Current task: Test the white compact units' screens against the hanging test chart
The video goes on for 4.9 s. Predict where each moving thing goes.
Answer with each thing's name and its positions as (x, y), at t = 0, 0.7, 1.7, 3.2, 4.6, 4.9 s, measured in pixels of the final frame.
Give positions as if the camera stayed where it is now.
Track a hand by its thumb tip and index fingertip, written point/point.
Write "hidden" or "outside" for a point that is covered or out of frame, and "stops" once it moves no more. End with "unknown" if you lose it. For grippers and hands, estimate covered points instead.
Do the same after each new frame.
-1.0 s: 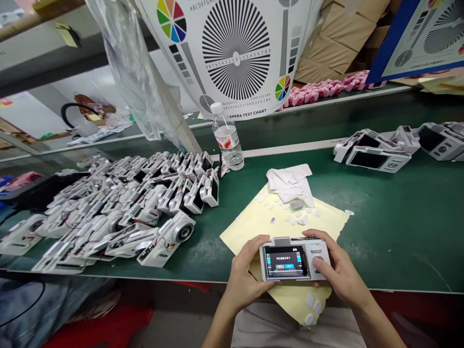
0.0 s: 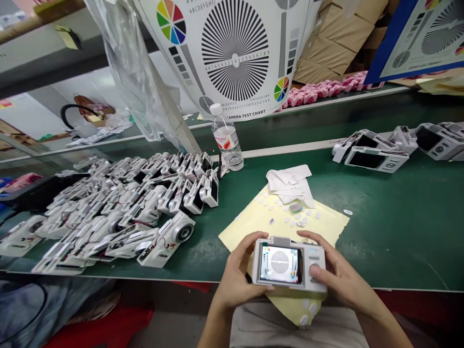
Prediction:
white compact camera: (289, 265) (282, 305) (277, 297) (291, 254) (295, 256) (295, 256)
left hand: (275, 290)/(262, 235) outside/(313, 278) (323, 336)/(302, 273) (283, 273)/(266, 231) stops
right hand: (310, 267)/(297, 236) (313, 334)/(300, 288) (304, 316)/(292, 276) (316, 262)/(304, 230) (309, 251)/(305, 230) (309, 252)/(305, 230)

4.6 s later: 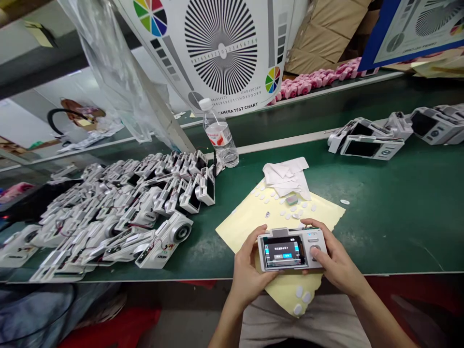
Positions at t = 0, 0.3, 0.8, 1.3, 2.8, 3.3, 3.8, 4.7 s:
white compact camera: (292, 249) (293, 249) (293, 251) (290, 249) outside outside outside (287, 246)
right hand: (306, 244)/(302, 223) (306, 245)/(302, 223) (307, 245)/(302, 223) (310, 250)/(301, 222) outside/(314, 322) outside outside/(316, 346) (308, 251)/(297, 223)

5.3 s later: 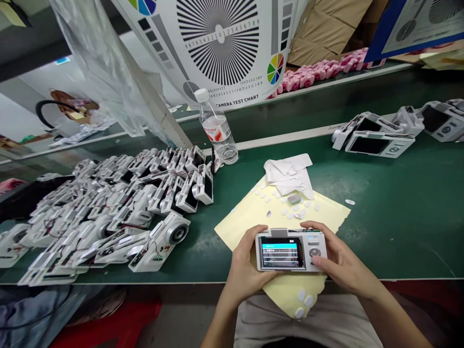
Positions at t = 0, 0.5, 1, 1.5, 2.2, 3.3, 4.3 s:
white compact camera: (291, 250) (292, 253) (293, 254) (292, 253) (286, 259) (302, 323) outside
left hand: (283, 269)/(266, 229) (283, 272)/(267, 232) (284, 273)/(267, 233) (286, 274)/(268, 233) (280, 282)/(262, 230) outside/(283, 275) unknown
right hand: (312, 255)/(301, 226) (312, 253)/(302, 227) (310, 250)/(301, 230) (309, 250)/(303, 230) (308, 267)/(298, 233) outside/(306, 293) outside

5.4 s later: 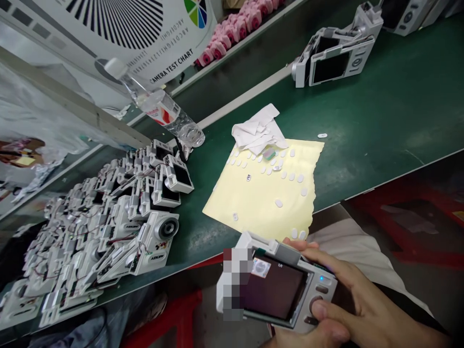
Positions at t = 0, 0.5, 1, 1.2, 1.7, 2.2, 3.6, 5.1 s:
white compact camera: (276, 288) (273, 303) (273, 272) (287, 210) (274, 196) (274, 197) (279, 191) (281, 193)
yellow sticker backing sheet: (265, 190) (265, 190) (265, 190) (265, 190) (265, 190) (265, 190) (260, 211) (266, 226)
white wiping cloth: (258, 131) (258, 131) (258, 131) (258, 131) (258, 131) (258, 131) (258, 131) (182, 194)
right hand: (310, 302)/(289, 250) (307, 312)/(289, 255) (306, 277)/(287, 239) (307, 208)/(295, 182) (289, 197)/(282, 173) (289, 190)/(284, 173) (291, 182)/(288, 164) (293, 183)/(288, 164)

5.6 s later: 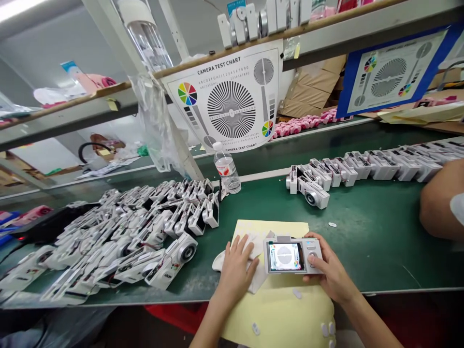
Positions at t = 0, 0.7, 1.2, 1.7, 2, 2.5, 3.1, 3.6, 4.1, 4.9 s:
white compact camera: (294, 256) (282, 256) (282, 259) (284, 261) (285, 262) (286, 263) (285, 264) (286, 264) (284, 262) (284, 266)
white wiping cloth: (241, 263) (238, 254) (241, 247) stops
left hand: (254, 258)/(255, 247) (258, 266)/(258, 240) (246, 254)/(254, 238) (271, 276)/(262, 242) (272, 279)/(262, 245) (273, 279)/(263, 247) (272, 279)/(262, 248) (272, 279)/(263, 249) (272, 279)/(262, 247) (267, 282)/(258, 242)
right hand: (304, 253)/(305, 236) (300, 265)/(297, 238) (299, 266)/(296, 240) (298, 258)/(296, 241) (297, 256)/(297, 242) (296, 259)/(297, 244) (297, 260)/(297, 244) (298, 261)/(296, 244) (297, 261)/(296, 243) (301, 265)/(294, 241)

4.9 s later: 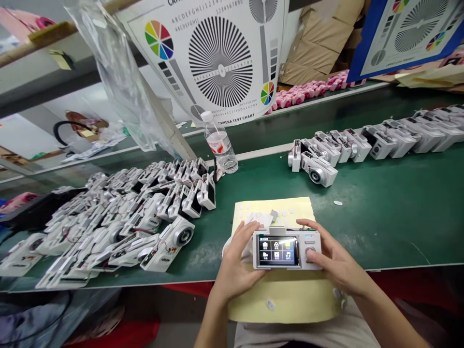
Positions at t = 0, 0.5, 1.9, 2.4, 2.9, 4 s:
white compact camera: (287, 249) (301, 331) (301, 327) (299, 325) (297, 321) (288, 241)
left hand: (269, 265)/(258, 225) (269, 327)/(264, 271) outside/(324, 327) outside/(327, 335) outside/(316, 320) (279, 258)/(268, 222)
right hand: (307, 249)/(298, 223) outside/(303, 310) outside/(303, 339) outside/(293, 321) outside/(288, 321) (304, 246)/(298, 219)

